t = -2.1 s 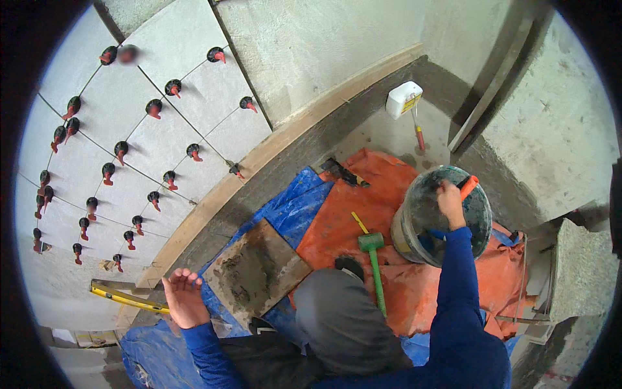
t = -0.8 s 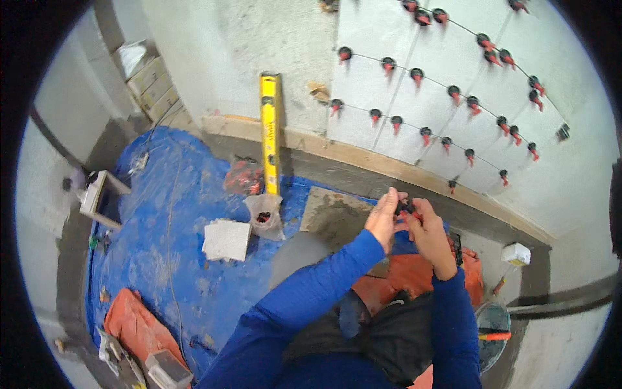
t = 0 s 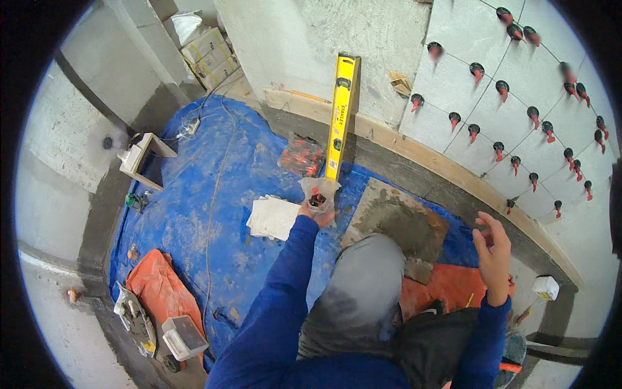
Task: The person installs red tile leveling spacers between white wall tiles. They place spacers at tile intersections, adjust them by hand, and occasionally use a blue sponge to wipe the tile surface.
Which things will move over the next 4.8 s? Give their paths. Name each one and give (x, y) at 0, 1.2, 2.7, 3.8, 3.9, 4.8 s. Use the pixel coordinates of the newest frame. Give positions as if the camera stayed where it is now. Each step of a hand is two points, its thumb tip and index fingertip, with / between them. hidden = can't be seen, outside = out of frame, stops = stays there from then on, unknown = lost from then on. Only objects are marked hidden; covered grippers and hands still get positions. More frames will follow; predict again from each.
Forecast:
red and black tile leveling spacer: (515, 32) (515, 32) (496, 27) (494, 26) (493, 26) (499, 27)
left hand: (308, 199)/(317, 203) (498, 63)/(484, 54) (493, 22)/(481, 36) (484, 20)/(492, 24) (484, 20)/(493, 24) (498, 23)/(481, 32)
right hand: (478, 234)/(483, 213) (464, 241)/(470, 223) (478, 252)/(483, 237) (482, 250)/(486, 238) stops

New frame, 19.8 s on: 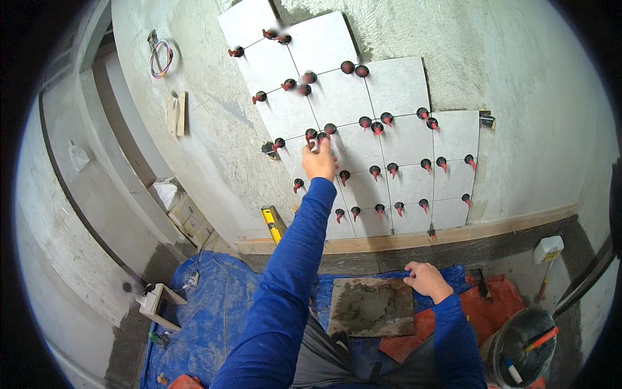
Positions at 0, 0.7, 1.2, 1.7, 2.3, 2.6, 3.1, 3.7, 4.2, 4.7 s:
red and black tile leveling spacer: (323, 139) (321, 140) (324, 140) (329, 139) (333, 139) stops
left hand: (323, 140)/(317, 144) (320, 136)/(326, 148) (318, 175)/(335, 175) (329, 236)/(338, 238) (302, 238)/(314, 237) (299, 238)/(310, 237) stops
right hand: (407, 281)/(409, 270) (409, 282)/(411, 271) (405, 272)/(409, 263) (328, 143)/(341, 148) (335, 152)/(343, 145) (326, 147)/(336, 140) (328, 145)/(331, 139) (332, 141)/(342, 147) (336, 137)/(329, 144) (334, 139)/(330, 146)

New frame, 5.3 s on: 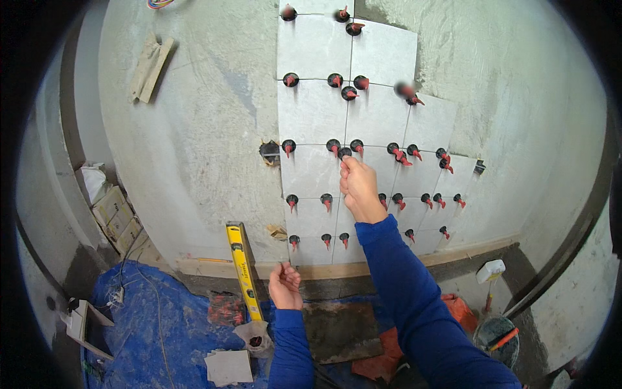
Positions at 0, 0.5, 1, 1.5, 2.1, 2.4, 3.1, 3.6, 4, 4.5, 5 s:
right hand: (344, 156)/(344, 164) (343, 158)/(341, 167) (345, 156)/(342, 163) (350, 158)/(338, 169) (345, 152)/(344, 152) (347, 150)/(346, 152) (344, 159)/(341, 160) (402, 169)/(409, 170) (396, 156)/(400, 167) (399, 151)/(396, 157) (395, 152)/(391, 156)

